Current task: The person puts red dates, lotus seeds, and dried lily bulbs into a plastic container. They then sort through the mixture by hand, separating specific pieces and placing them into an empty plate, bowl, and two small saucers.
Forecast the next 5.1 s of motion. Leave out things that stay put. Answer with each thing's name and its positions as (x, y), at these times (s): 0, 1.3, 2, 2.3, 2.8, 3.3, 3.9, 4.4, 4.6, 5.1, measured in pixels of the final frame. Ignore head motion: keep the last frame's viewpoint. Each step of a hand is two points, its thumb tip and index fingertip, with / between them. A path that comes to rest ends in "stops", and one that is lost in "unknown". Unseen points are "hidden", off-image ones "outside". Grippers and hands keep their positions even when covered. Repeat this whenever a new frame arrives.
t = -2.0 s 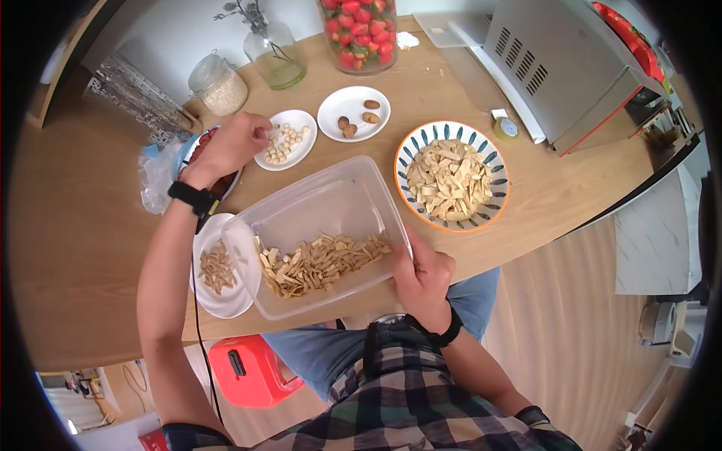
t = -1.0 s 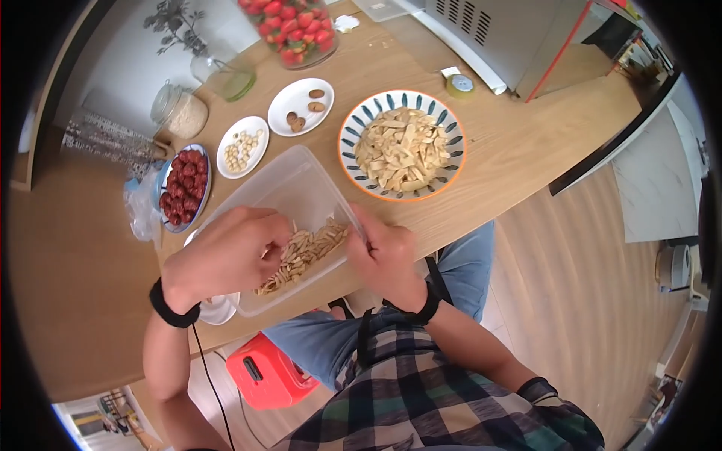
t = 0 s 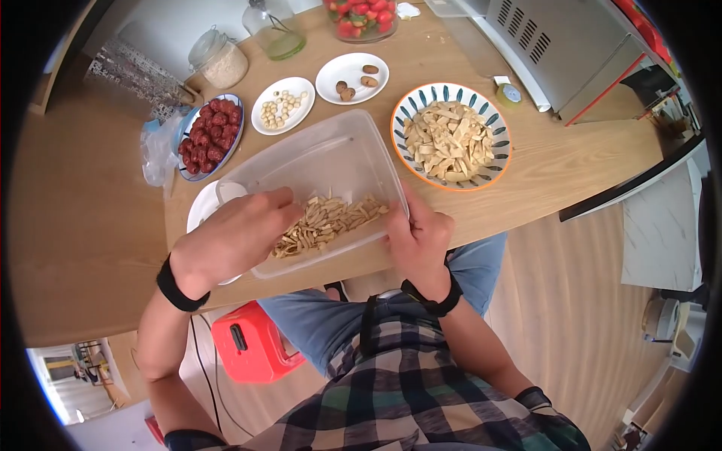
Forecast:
thin tan dried root piece: hidden hidden hidden hidden hidden hidden hidden hidden (338, 207) (315, 196)
left hand: (273, 232)/(288, 217) (402, 133)/(402, 126) (317, 230)/(354, 210) (301, 225)/(326, 209) (266, 210)/(272, 209) (210, 237)/(215, 244) (309, 223)/(338, 207) (337, 226)/(348, 219) (324, 210)/(329, 206) (307, 207)/(308, 206)

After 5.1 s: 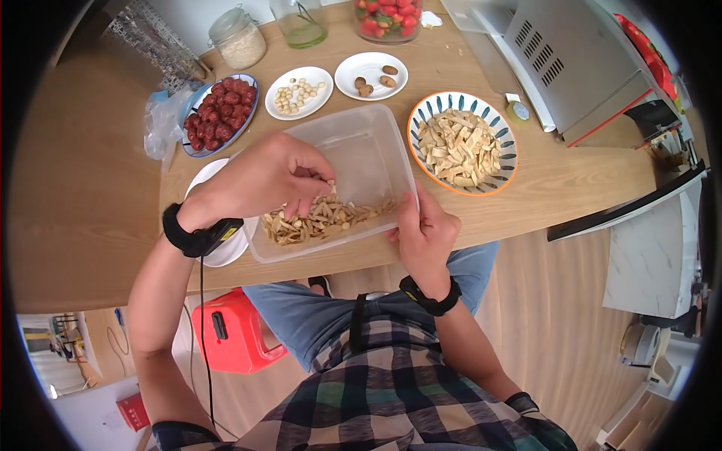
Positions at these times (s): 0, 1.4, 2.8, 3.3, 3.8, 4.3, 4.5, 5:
thin tan dried root piece: (331, 183) (207, 205) hidden hidden hidden hidden hidden hidden
left hand: (321, 192)/(322, 192) (201, 207)/(208, 204) (187, 195)/(192, 195) (397, 128)/(397, 126) (316, 184)/(337, 172) (271, 208)/(279, 201) (269, 210)/(275, 205) (283, 173)/(291, 167)

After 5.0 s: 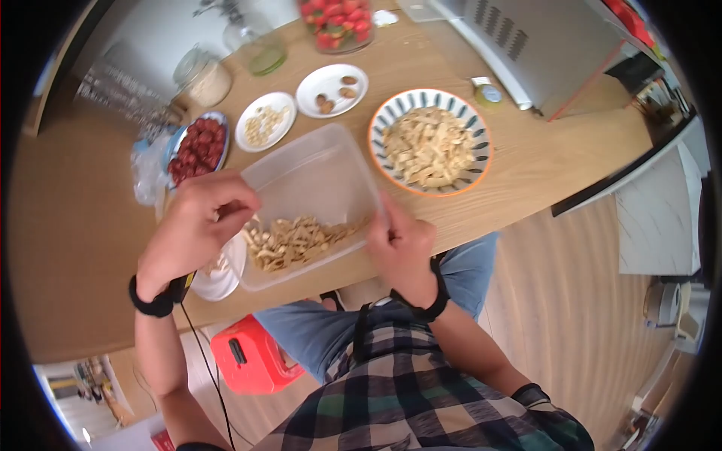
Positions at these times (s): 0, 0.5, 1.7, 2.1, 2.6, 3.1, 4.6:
pale flat dried slice: (255, 219) (389, 109) hidden hidden hidden hidden hidden
left hand: (248, 211)/(252, 205) (375, 122)/(380, 116) (245, 235)/(247, 234) (245, 234)/(247, 232) (252, 235)/(248, 236) (259, 247)/(252, 238) (260, 266)/(256, 260)

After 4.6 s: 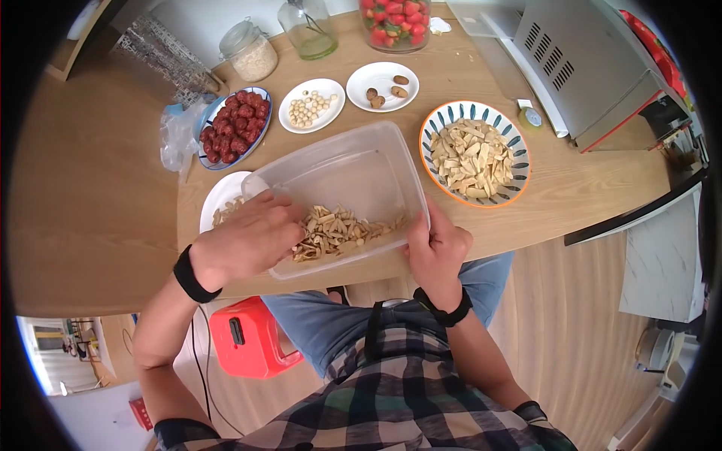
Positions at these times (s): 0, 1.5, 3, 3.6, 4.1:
left hand: (291, 249)/(288, 242) (331, 192)/(348, 179) (293, 233)/(296, 230) (456, 132)/(455, 132) (385, 224)/(394, 219)

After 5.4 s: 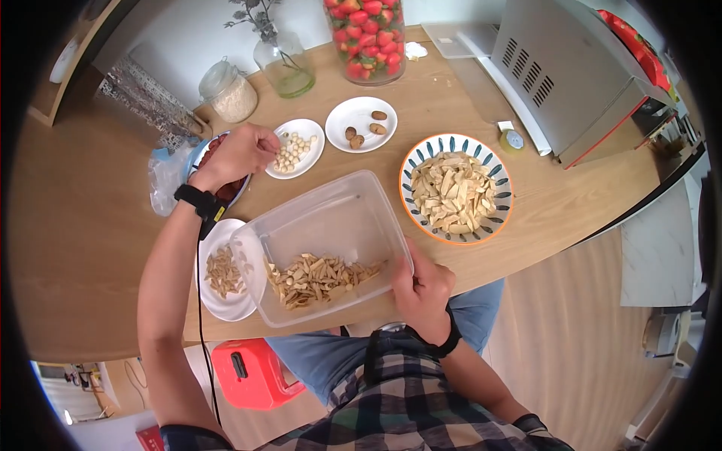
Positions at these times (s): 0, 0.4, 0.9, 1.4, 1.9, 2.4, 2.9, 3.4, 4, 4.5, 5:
thin tan dried root piece: hidden hidden hidden (271, 265) (216, 265) hidden hidden hidden hidden hidden hidden
left hand: (270, 157)/(274, 156) (304, 258)/(325, 241) (309, 286)/(323, 276) (261, 274)/(264, 265) (210, 274)/(213, 266) (288, 270)/(301, 260) (344, 287)/(358, 281) (309, 248)/(319, 242) (270, 152)/(273, 149) (349, 288)/(383, 275) (314, 287)/(325, 278)

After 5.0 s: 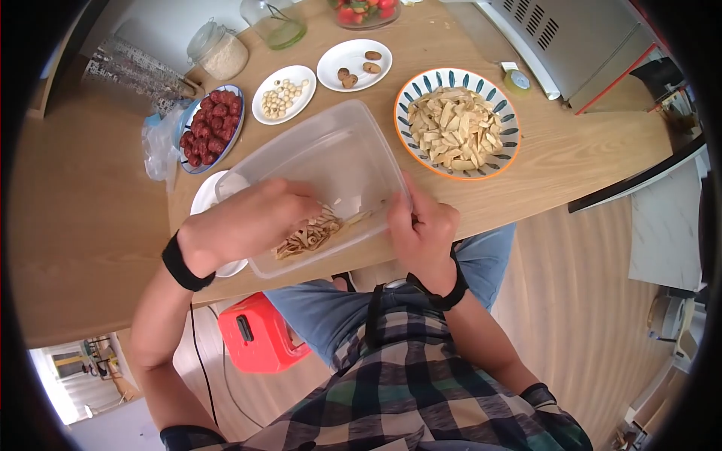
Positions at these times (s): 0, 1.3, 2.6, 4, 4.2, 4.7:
left hand: (303, 229)/(315, 219) (208, 226)/(213, 218) (345, 226)/(359, 217) (249, 107)/(253, 109) (187, 206)/(190, 209) (202, 227)/(202, 220)

